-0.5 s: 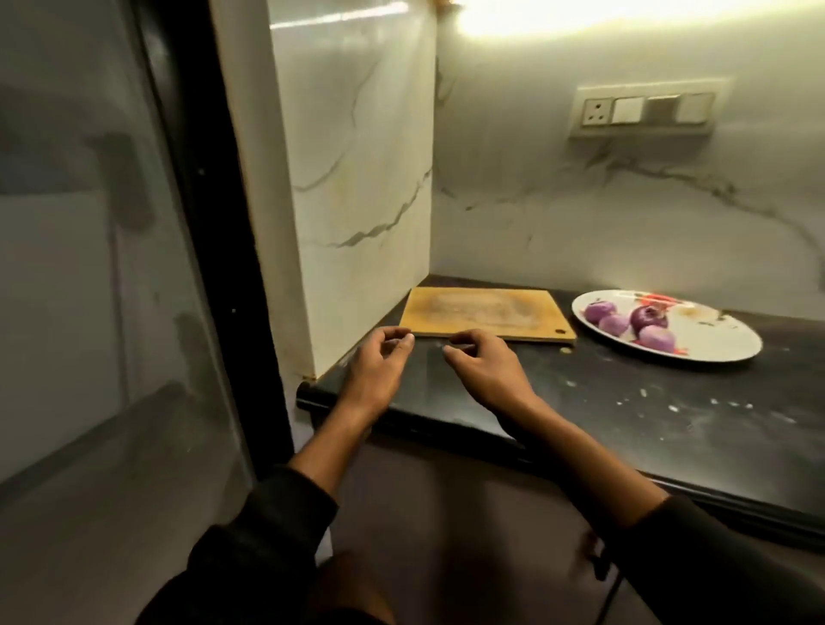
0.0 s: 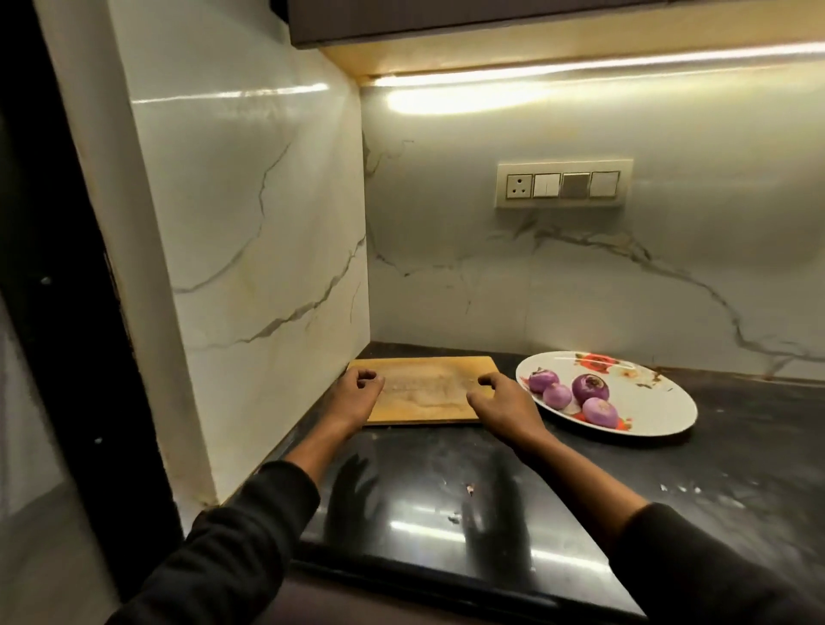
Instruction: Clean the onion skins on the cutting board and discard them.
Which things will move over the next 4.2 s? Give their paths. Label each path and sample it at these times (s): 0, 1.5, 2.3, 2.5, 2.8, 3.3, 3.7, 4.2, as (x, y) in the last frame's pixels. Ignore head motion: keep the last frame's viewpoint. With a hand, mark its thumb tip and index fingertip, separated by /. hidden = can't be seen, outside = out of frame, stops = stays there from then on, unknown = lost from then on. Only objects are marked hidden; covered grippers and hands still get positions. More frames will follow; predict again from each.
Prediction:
wooden cutting board: (423, 389) (435, 415) (443, 435) (435, 433) stops
small peeled light purple onion: (557, 396) (557, 396) (557, 396) (557, 396) (557, 396) (563, 394) (560, 396) (504, 397)
large peeled light purple onion: (599, 412) (599, 412) (599, 412) (599, 412) (599, 412) (596, 408) (596, 405) (548, 392)
left hand: (380, 374)/(374, 372) (370, 405)/(339, 397) (395, 417)/(371, 399) (454, 409)/(433, 387) (538, 397)/(521, 372) (574, 398)/(560, 379) (566, 402)/(560, 378) (514, 407)/(505, 379)
right hand: (470, 392)/(478, 379) (512, 423)/(521, 399) (531, 430)/(535, 415) (550, 424)/(552, 409) (589, 406)/(594, 393) (585, 402)/(605, 394) (581, 407)/(601, 394) (533, 400)/(547, 378)

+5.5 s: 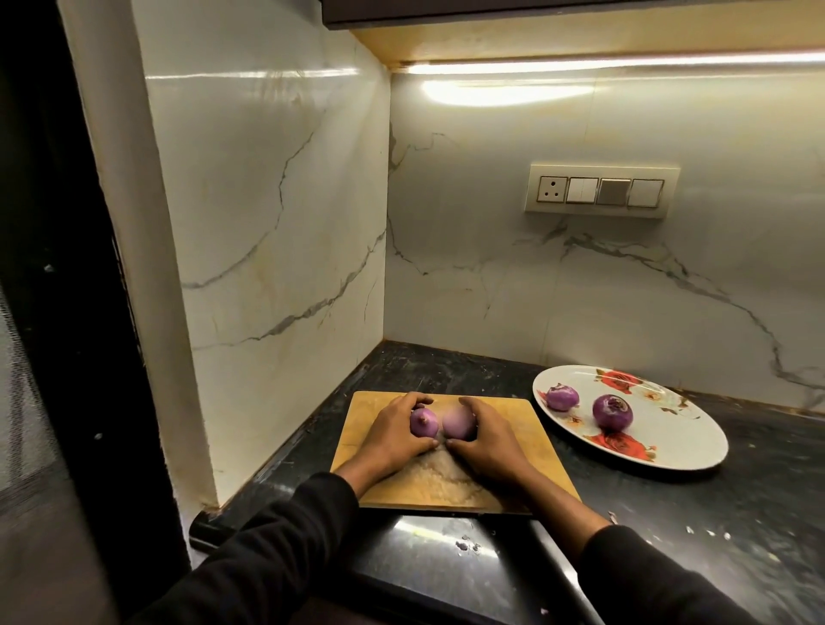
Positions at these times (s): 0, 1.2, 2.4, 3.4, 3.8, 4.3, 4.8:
small purple onion: (561, 398) (561, 398) (567, 394) (434, 440) stops
dark purple onion: (612, 412) (612, 412) (612, 406) (473, 441) stops
left hand: (438, 443)/(433, 400) (560, 401)/(550, 373) (571, 409)/(569, 378) (439, 463)/(436, 421) (441, 465)/(422, 422) (440, 458)/(426, 421) (444, 466)/(419, 415)
right hand: (445, 443)/(460, 397) (583, 415)/(594, 386) (594, 418)/(618, 391) (458, 465)/(475, 419) (454, 469)/(472, 420) (453, 468)/(472, 418) (450, 466)/(472, 412)

